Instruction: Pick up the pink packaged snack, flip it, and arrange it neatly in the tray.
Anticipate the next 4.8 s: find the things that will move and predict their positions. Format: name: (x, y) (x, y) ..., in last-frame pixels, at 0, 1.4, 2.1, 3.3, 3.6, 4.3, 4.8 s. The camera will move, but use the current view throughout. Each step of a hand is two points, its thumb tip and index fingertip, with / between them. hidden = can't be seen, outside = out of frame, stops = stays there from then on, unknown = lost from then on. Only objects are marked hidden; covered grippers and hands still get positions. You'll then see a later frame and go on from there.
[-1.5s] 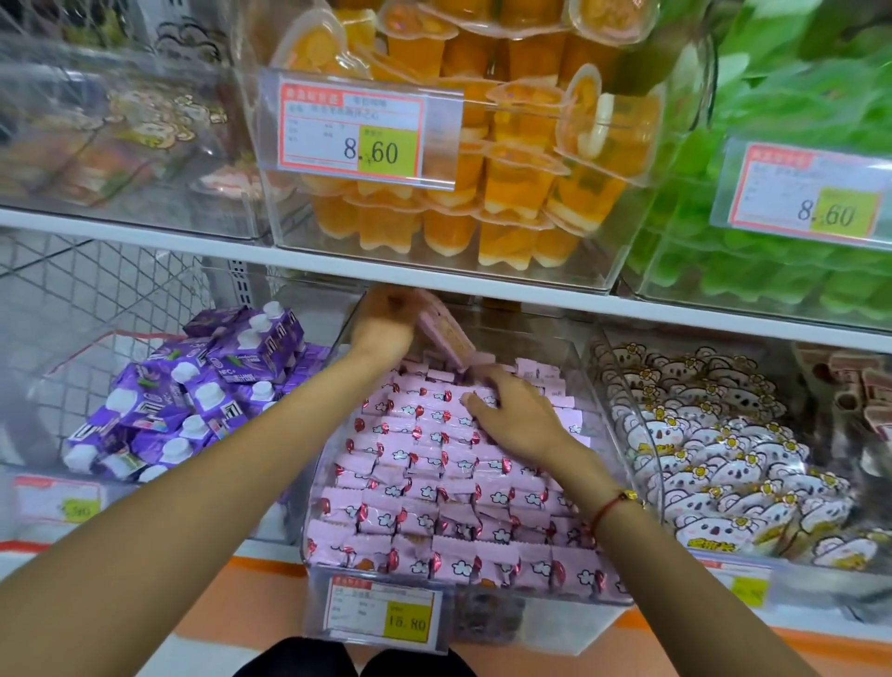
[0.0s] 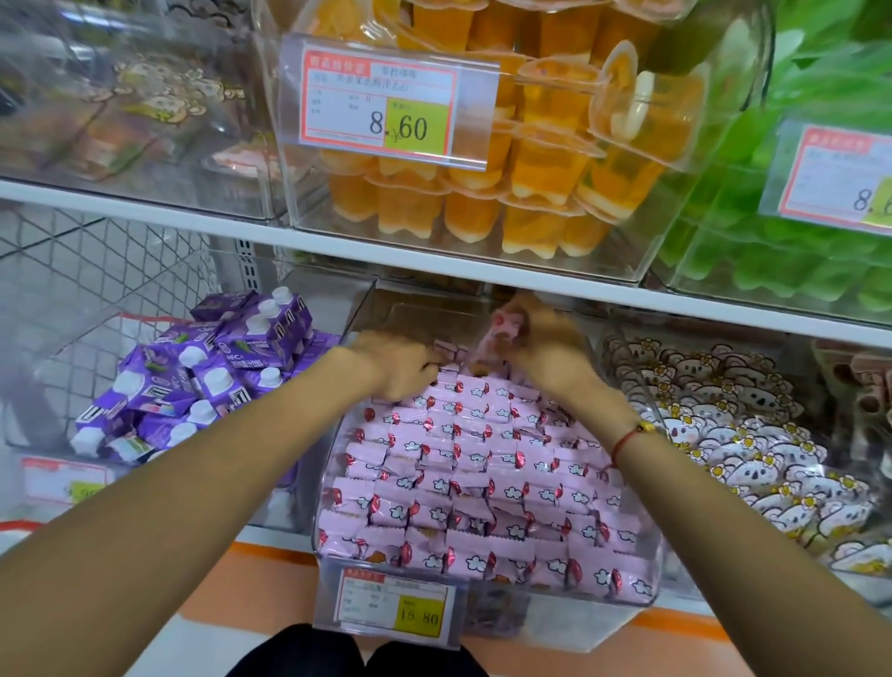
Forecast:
pink packaged snack: hidden (499, 354) (496, 333) (513, 348) (493, 359) hidden hidden
pink packaged snack: hidden hidden hidden hidden hidden (518, 372) (527, 356)
left hand: (442, 360)/(449, 366) (499, 361)/(501, 360) (442, 308)/(446, 306) (468, 367)/(451, 386) (456, 364)/(472, 356) (500, 380)/(513, 370) (499, 389)/(509, 381)
right hand: (495, 340)/(501, 315) (486, 397)/(483, 381) (490, 373)/(522, 313) (524, 346)/(527, 317) (500, 375)/(487, 374) (519, 374)/(514, 365) (543, 328)/(541, 330)

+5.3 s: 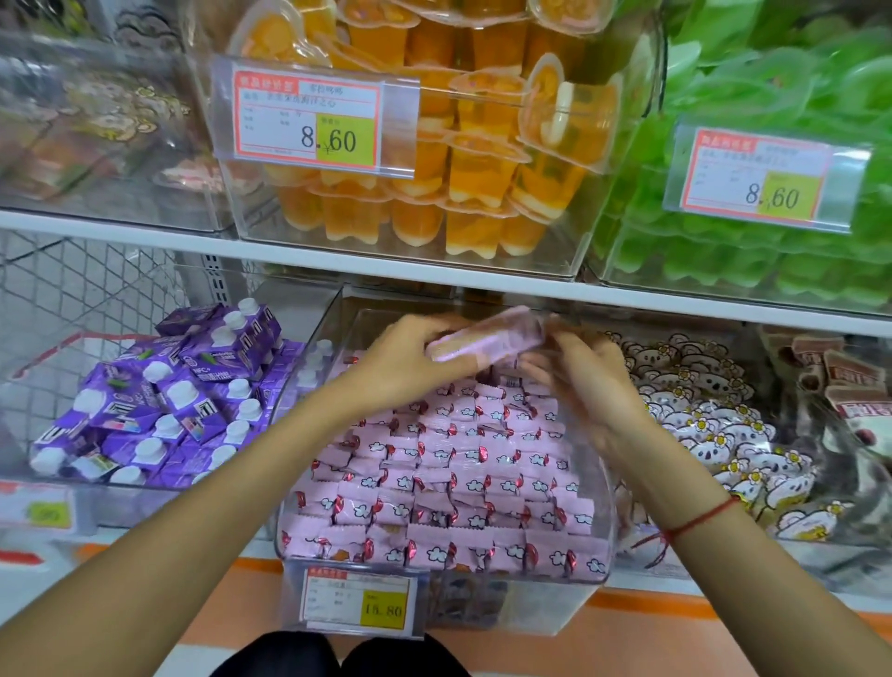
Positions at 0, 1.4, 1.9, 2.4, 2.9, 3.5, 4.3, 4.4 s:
pink packaged snack: hidden hidden (503, 362) (516, 358) (503, 337) (529, 330) hidden hidden
left hand: (488, 359)/(482, 346) (449, 376)/(459, 357) (477, 380)/(490, 364) (477, 388)/(486, 367) (482, 336)/(485, 343) (475, 365)/(490, 357) (479, 370)/(497, 357) (499, 364)/(515, 357)
right hand: (547, 323)/(530, 329) (502, 372)/(478, 362) (505, 373)/(502, 366) (526, 349)/(518, 320) (559, 329)/(546, 325) (533, 333)/(550, 339) (522, 364)/(504, 366) (562, 356)/(551, 350)

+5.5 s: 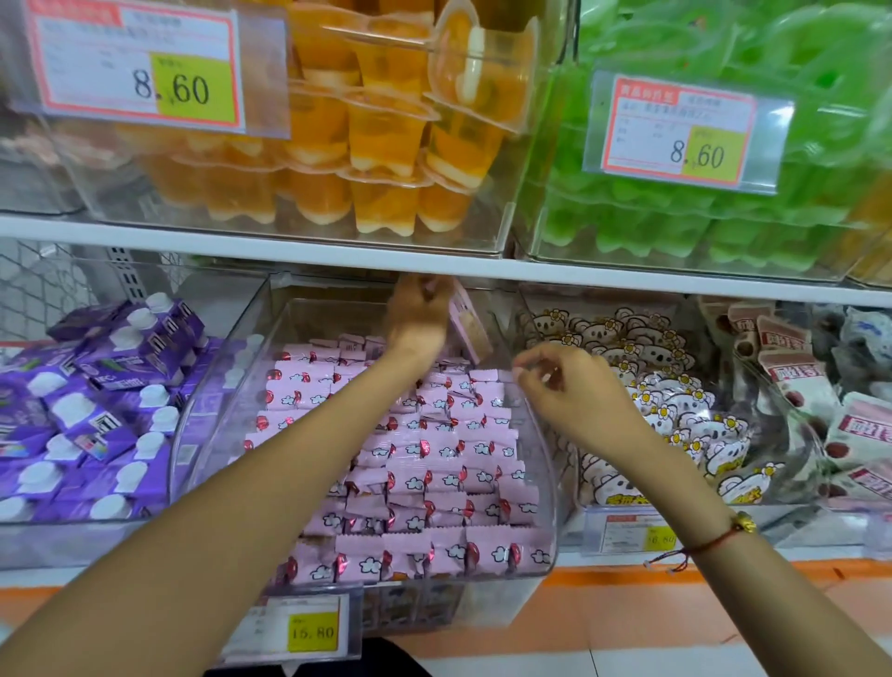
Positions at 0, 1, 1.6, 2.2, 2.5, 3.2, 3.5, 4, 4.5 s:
pink packaged snack: (470, 324) (511, 314) (484, 359) hidden hidden hidden hidden hidden hidden
pink packaged snack: hidden hidden hidden hidden (468, 352) (463, 300) (490, 306) (517, 312) (469, 343)
left hand: (448, 275)/(445, 281) (440, 348)/(445, 354) (461, 357)/(483, 343) (471, 330)/(469, 332) (475, 341)/(470, 338) (426, 284)/(431, 291) (453, 296)/(451, 318) (458, 342)/(475, 343) (439, 331)/(440, 338)
right hand: (515, 368)/(512, 357) (506, 319)/(536, 304) (493, 342)/(488, 344) (522, 367)/(509, 362) (522, 368)/(510, 362) (465, 342)/(468, 283) (484, 313)/(504, 295) (522, 311)/(553, 290) (479, 345)/(473, 332)

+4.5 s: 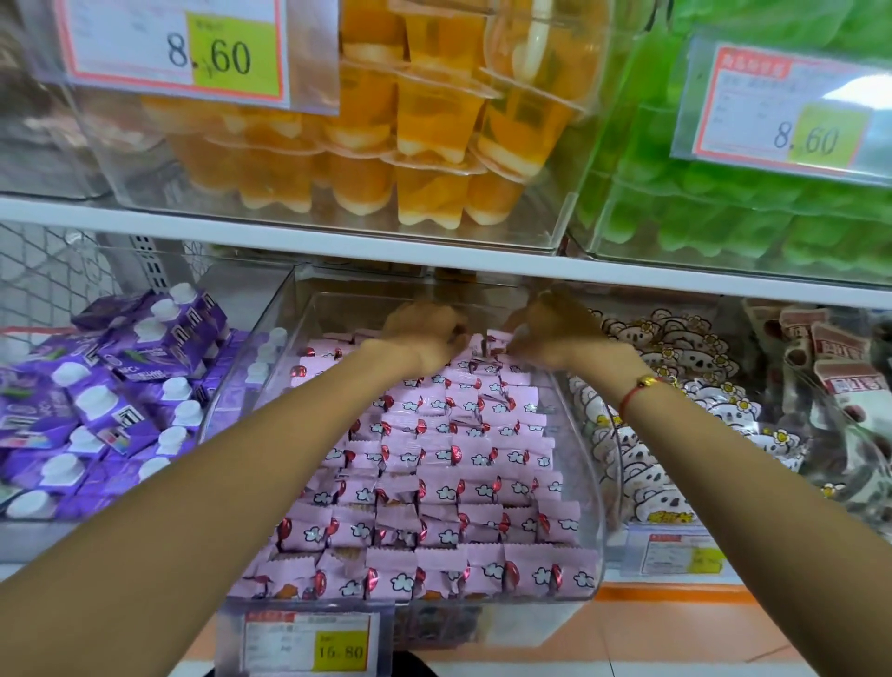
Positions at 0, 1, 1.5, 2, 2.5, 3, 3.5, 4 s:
pink packaged snack: hidden (468, 314) (506, 303) (516, 299) (522, 316) (499, 329) (497, 345) hidden
left hand: (468, 330)/(468, 336) (444, 275)/(440, 266) (469, 313)/(465, 324) (452, 341)/(469, 335) (445, 330)/(456, 328) (474, 316)/(473, 314) (428, 316)/(454, 311) (419, 348)/(433, 349)
right hand: (511, 346)/(504, 331) (496, 327)/(506, 294) (498, 323)/(505, 344) (517, 295)/(540, 290) (526, 319)/(537, 292) (498, 331)/(501, 315) (515, 320)/(489, 310) (460, 332)/(453, 334)

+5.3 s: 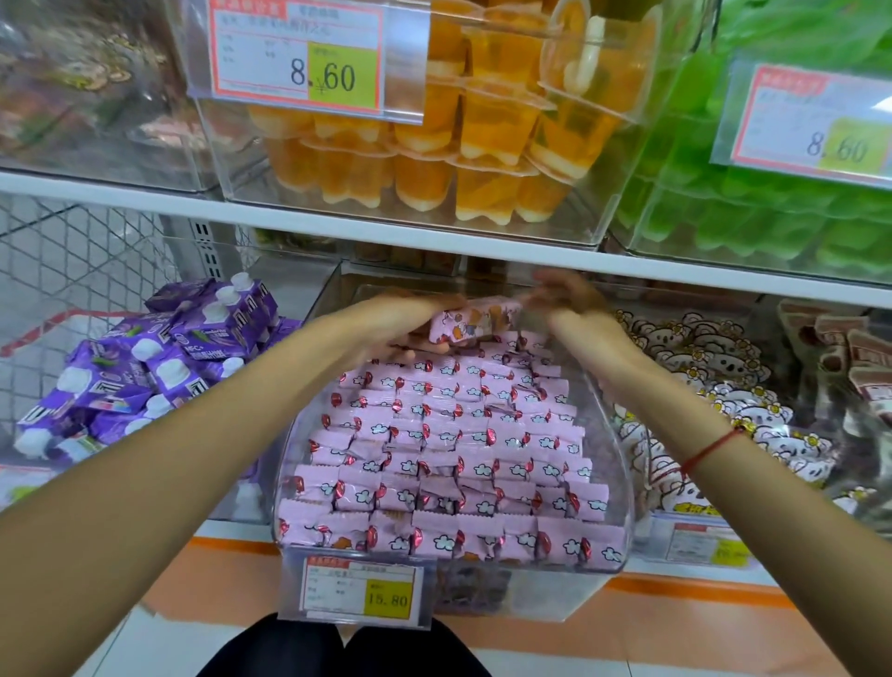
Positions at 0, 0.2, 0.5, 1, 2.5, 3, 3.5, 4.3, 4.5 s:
pink packaged snack: (474, 322) (483, 325) (531, 299) (462, 336) hidden hidden hidden hidden hidden
pink packaged snack: hidden hidden hidden hidden (470, 306) (507, 315) (471, 302) (471, 340) hidden
pink packaged snack: hidden hidden hidden hidden hidden hidden (420, 337) (430, 311) (428, 295)
left hand: (464, 297)/(461, 323) (470, 276)/(468, 317) (455, 334)/(477, 322) (436, 338)/(452, 324) (451, 297)/(450, 319) (440, 324)/(462, 315) (400, 333)/(429, 315) (434, 274)/(423, 292) (400, 241)/(400, 255)
right hand: (522, 298)/(523, 274) (479, 337)/(470, 293) (533, 296)/(536, 307) (486, 333)/(481, 326) (494, 307)/(504, 280) (496, 312)/(508, 288) (462, 307)/(467, 284) (497, 334)/(481, 308) (444, 308)/(470, 259)

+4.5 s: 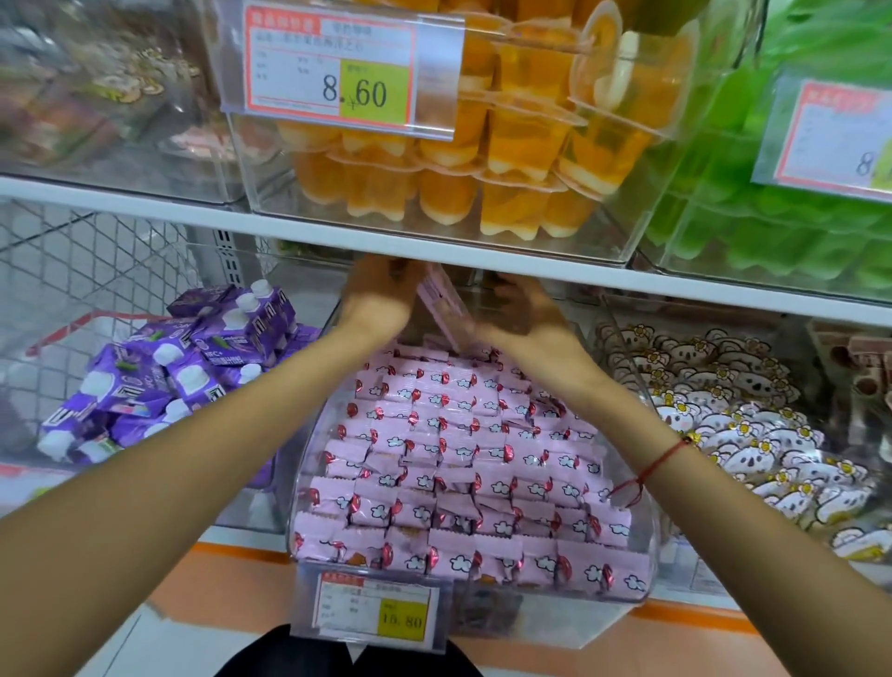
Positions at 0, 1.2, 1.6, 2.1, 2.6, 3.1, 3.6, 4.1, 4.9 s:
pink packaged snack: (446, 307) (496, 321) hidden hidden hidden hidden hidden hidden hidden
pink packaged snack: hidden hidden hidden (415, 310) (483, 330) (488, 313) (433, 349) hidden hidden
pink packaged snack: hidden hidden hidden hidden hidden hidden hidden (387, 342) (437, 346)
left hand: (419, 253)/(418, 266) (430, 339)/(449, 334) (423, 324)/(418, 328) (381, 272)/(380, 273) (453, 337)/(456, 312) (360, 368)/(356, 320) (330, 396)/(340, 367) (329, 397)/(335, 368) (399, 407)/(369, 315)
right hand: (463, 321)/(489, 272) (506, 306)/(525, 302) (452, 345)/(454, 343) (440, 345)/(470, 277) (484, 339)/(490, 352) (492, 316)/(518, 289) (436, 347)/(423, 339) (409, 333)/(391, 331) (481, 319)/(467, 317)

